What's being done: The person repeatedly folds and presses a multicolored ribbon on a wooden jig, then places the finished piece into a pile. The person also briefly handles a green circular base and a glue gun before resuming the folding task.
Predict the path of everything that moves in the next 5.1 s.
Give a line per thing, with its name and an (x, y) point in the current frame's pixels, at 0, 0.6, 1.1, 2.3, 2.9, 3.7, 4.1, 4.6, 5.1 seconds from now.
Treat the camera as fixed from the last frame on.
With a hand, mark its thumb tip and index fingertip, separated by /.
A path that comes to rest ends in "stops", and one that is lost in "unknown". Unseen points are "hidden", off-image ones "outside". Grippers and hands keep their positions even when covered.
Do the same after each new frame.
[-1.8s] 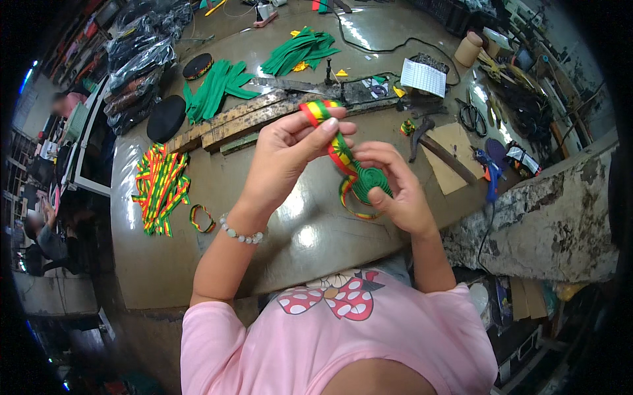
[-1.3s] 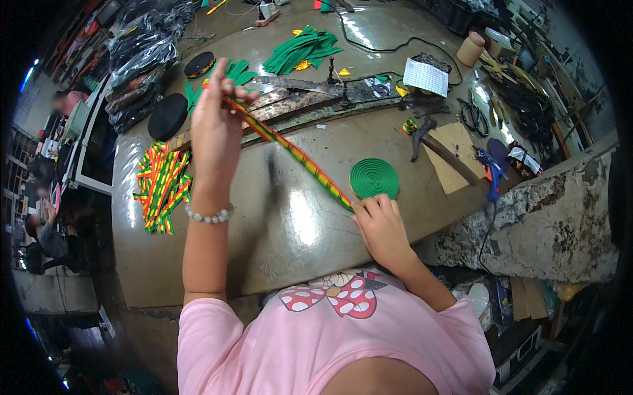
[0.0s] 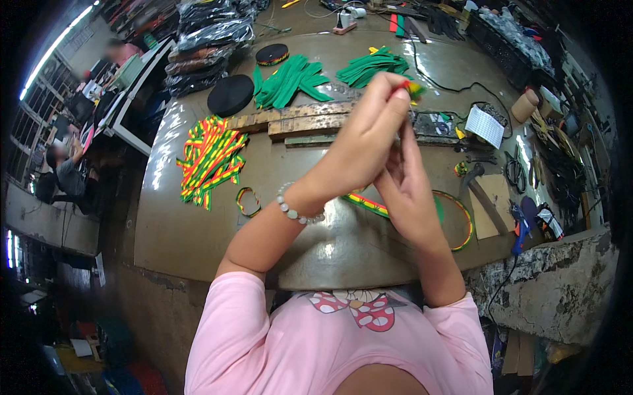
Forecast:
roll of red, yellow and green ribbon: (436, 208) (423, 212) (421, 216) (419, 218) (423, 216) (417, 218) (425, 216) (419, 212) (417, 221)
left hand: (379, 81)/(393, 79) (346, 82)/(340, 85) (351, 94)/(326, 89) (353, 94)/(324, 76) (352, 94)/(326, 78) (350, 95)/(330, 78) (349, 94)/(329, 76) (345, 98)/(333, 78) (353, 94)/(333, 81)
right hand: (392, 164)/(398, 121) (437, 126)/(431, 136) (435, 99)/(437, 110) (369, 94)/(373, 103) (427, 119)/(432, 129) (363, 92)/(370, 96) (431, 119)/(436, 130) (389, 76)/(392, 86) (366, 88)/(373, 96)

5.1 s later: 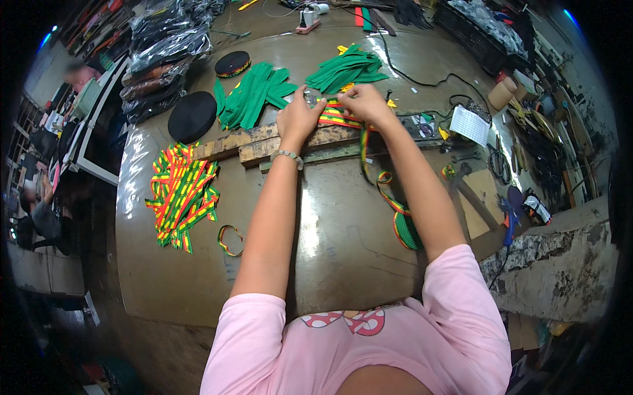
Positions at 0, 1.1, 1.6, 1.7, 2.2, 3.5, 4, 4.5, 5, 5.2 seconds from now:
bunch of cut multicolored ribbon strips: (344, 117) (351, 124) (346, 133) (298, 129) (180, 180) hidden hidden hidden hidden hidden
left hand: (327, 102)/(302, 88) (330, 123)/(327, 99) (329, 137)/(326, 130) (288, 132)/(285, 124) (173, 184)/(163, 174) (328, 102)/(298, 95) (321, 106)/(297, 89) (328, 102)/(297, 94) (326, 101)/(294, 91) (326, 101)/(293, 91)
right hand: (341, 94)/(348, 102) (417, 127)/(418, 137) (456, 118)/(449, 112) (466, 117)/(459, 111) (577, 186)/(580, 151) (409, 130)/(414, 139) (336, 88)/(343, 95) (356, 100)/(368, 102) (413, 115)/(418, 125) (407, 129)/(412, 139)

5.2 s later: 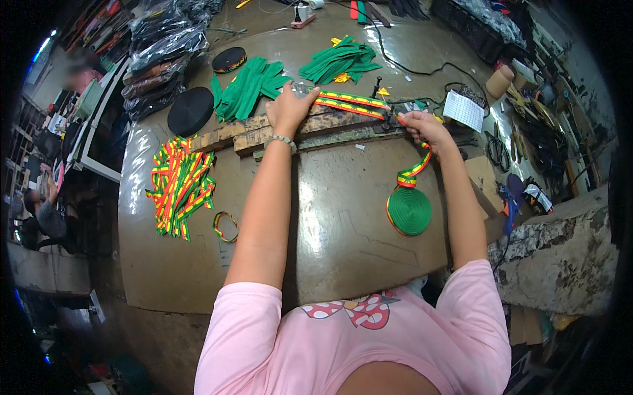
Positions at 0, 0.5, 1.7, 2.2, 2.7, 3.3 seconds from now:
roll of red, yellow and green ribbon: (409, 210) (404, 213) (412, 197) (410, 197) (404, 203) (406, 192)
right hand: (400, 116)/(406, 125) (329, 82)/(335, 85) (408, 107)/(415, 119) (387, 85)/(385, 87) (325, 91)/(331, 97) (342, 95)/(350, 96)

